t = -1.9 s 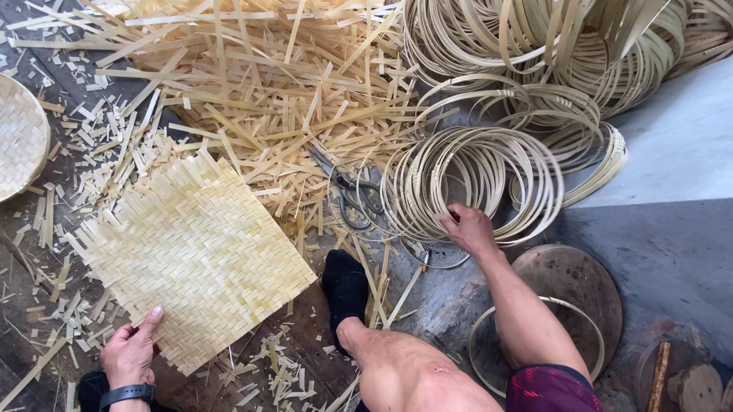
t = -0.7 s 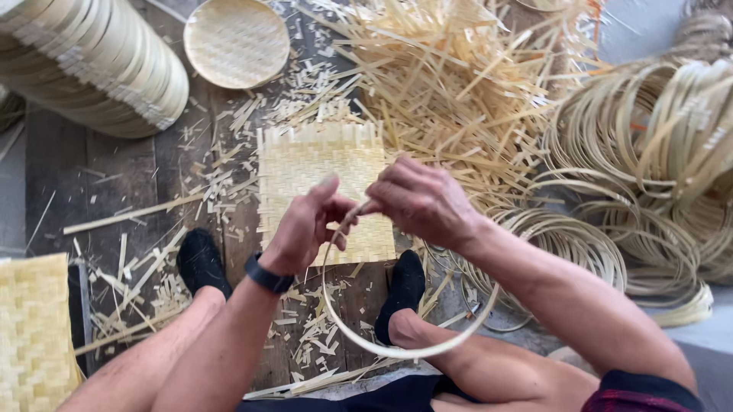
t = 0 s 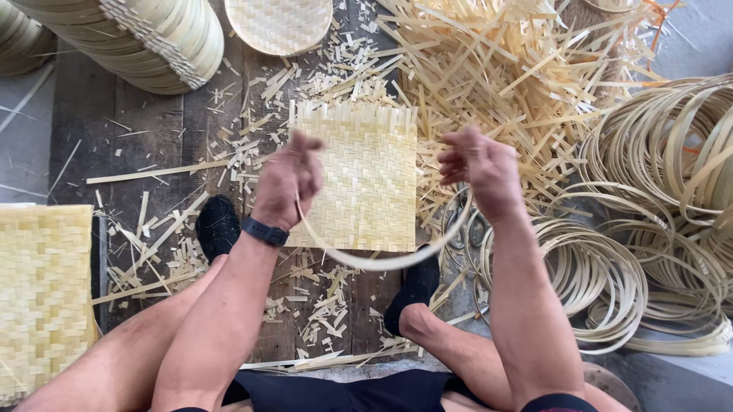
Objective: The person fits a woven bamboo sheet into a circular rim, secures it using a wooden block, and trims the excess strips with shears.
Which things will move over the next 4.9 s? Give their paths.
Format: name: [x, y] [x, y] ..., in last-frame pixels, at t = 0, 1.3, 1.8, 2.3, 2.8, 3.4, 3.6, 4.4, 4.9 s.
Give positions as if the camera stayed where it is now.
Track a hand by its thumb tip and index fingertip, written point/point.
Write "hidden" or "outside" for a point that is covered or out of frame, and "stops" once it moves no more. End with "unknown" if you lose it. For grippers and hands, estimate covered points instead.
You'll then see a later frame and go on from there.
woven bamboo sheet: [353, 177] [353, 177] [353, 177] [353, 177] [353, 177] [353, 177] [353, 177] [353, 177] [349, 150]
bamboo hoop rim: [384, 195] [376, 210] [366, 158] [353, 149] [351, 181] [350, 177] [348, 175] [346, 180] [351, 171]
left hand: [307, 138]/[334, 160] [322, 137]/[309, 160] [276, 136]/[293, 158] [265, 117]/[276, 140] [299, 179]/[294, 166] [296, 179]/[290, 172] [295, 179]/[288, 173] [292, 184]/[287, 180] [346, 125]/[340, 114]
right hand: [457, 139]/[438, 148] [448, 168]/[438, 160] [457, 156]/[433, 161] [436, 167]/[420, 175] [407, 183]/[413, 178] [403, 179]/[408, 175] [403, 177]/[408, 174] [399, 175]/[404, 173] [317, 228]/[324, 180]

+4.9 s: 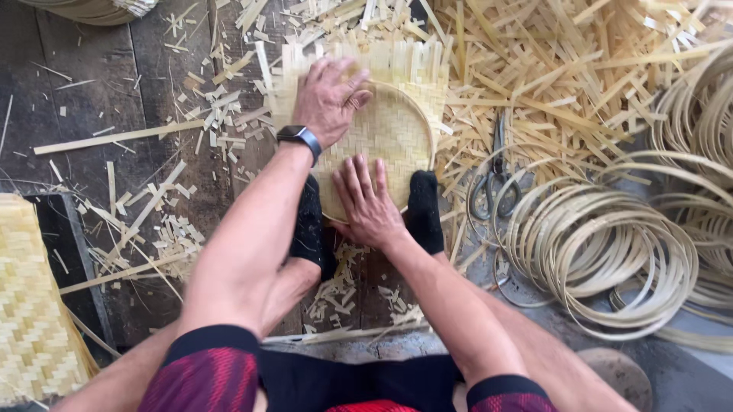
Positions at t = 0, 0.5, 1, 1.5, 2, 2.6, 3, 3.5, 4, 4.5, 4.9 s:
woven bamboo sheet: [369, 137] [374, 137] [358, 177] [361, 172] [355, 170] [359, 198] [303, 206] [333, 209] [362, 204] [356, 200] [356, 208]
bamboo hoop rim: [369, 153] [370, 149] [360, 173] [364, 170] [357, 169] [361, 205] [303, 208] [333, 210] [360, 204] stops
round wooden mold with block: hidden hidden hidden hidden hidden [364, 195] [303, 206] [332, 207] [360, 203] stops
metal shears: [497, 176] [497, 176] [497, 176] [497, 176] [497, 176] [497, 176] [497, 176] [486, 208] [493, 241] [449, 200] [450, 194]
left hand: [363, 95]/[355, 78] [367, 81]/[368, 80] [363, 94]/[351, 109] [349, 85]/[340, 101] [340, 120]/[321, 127] [331, 255]/[344, 234] [271, 247]/[276, 235] [369, 216]/[325, 158] [375, 237]/[385, 170] [394, 214]/[360, 159] [389, 230]/[379, 169]
right hand: [328, 227]/[336, 170] [330, 218]/[334, 176] [386, 100]/[384, 100] [413, 106]/[410, 123] [438, 108]/[436, 118] [450, 231]/[446, 225] [469, 238]/[475, 238] [466, 238]/[480, 226] [464, 239]/[477, 237] [442, 206]/[454, 204] [450, 198]/[459, 194]

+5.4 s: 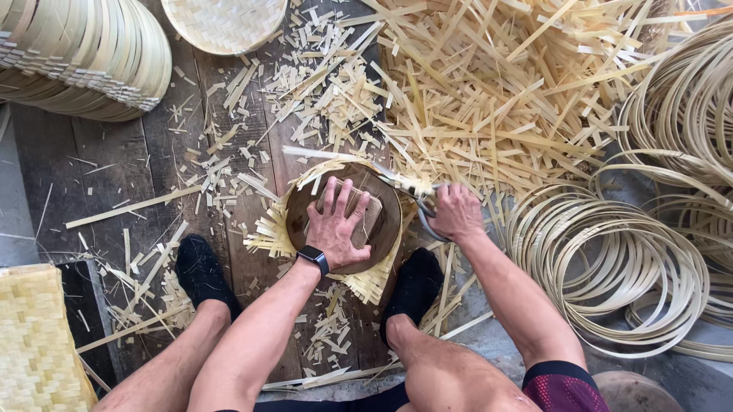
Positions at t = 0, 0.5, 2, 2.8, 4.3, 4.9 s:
woven bamboo sheet: [341, 223] [336, 224] [333, 218] [332, 211] [335, 214] [342, 213]
left hand: [365, 252]/[367, 195] [385, 215]/[333, 181] [367, 258]/[371, 201] [379, 215]/[324, 179] [377, 238]/[319, 192] [371, 253]/[336, 186]
right hand: [424, 205]/[445, 193] [420, 205]/[442, 187] [431, 195]/[444, 187] [427, 191]/[435, 186] [434, 211]/[446, 184] [429, 199]/[434, 183]

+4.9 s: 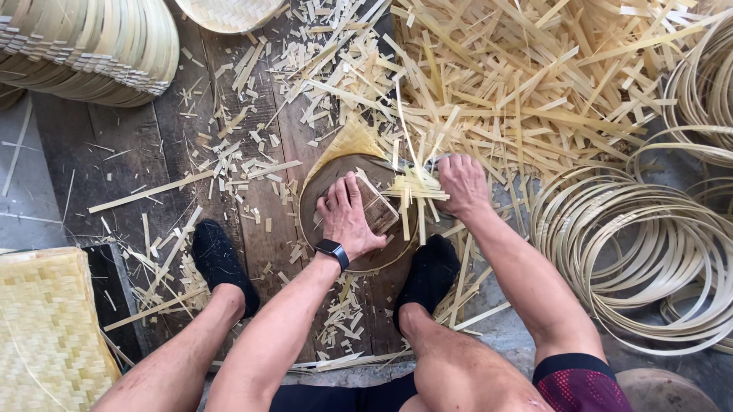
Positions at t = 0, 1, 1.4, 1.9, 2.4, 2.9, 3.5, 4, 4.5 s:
bamboo hoop rim: [359, 212] [354, 217] [357, 215] [353, 217] [357, 206] [362, 215] [361, 215] [364, 210] [370, 192]
round wooden mold with block: [359, 211] [354, 215] [357, 214] [353, 216] [357, 206] [360, 217] [360, 216] [363, 210] [369, 191]
metal shears: [431, 174] [429, 179] [414, 175] [400, 169] [517, 179] [504, 185] stops
left hand: [383, 241]/[348, 172] [363, 259]/[377, 187] [383, 245]/[372, 186] [365, 255]/[380, 200] [357, 188]/[332, 177] [359, 151]/[352, 151] [339, 146]/[334, 152] [313, 193]/[305, 191] [339, 235]/[341, 230]
right hand: [448, 186]/[453, 169] [443, 175]/[452, 166] [434, 176]/[441, 159] [439, 183]/[447, 160] [506, 194]/[525, 198] [412, 195]/[415, 196] [411, 204]/[420, 201] [417, 222]/[421, 223] [410, 228]/[407, 231]

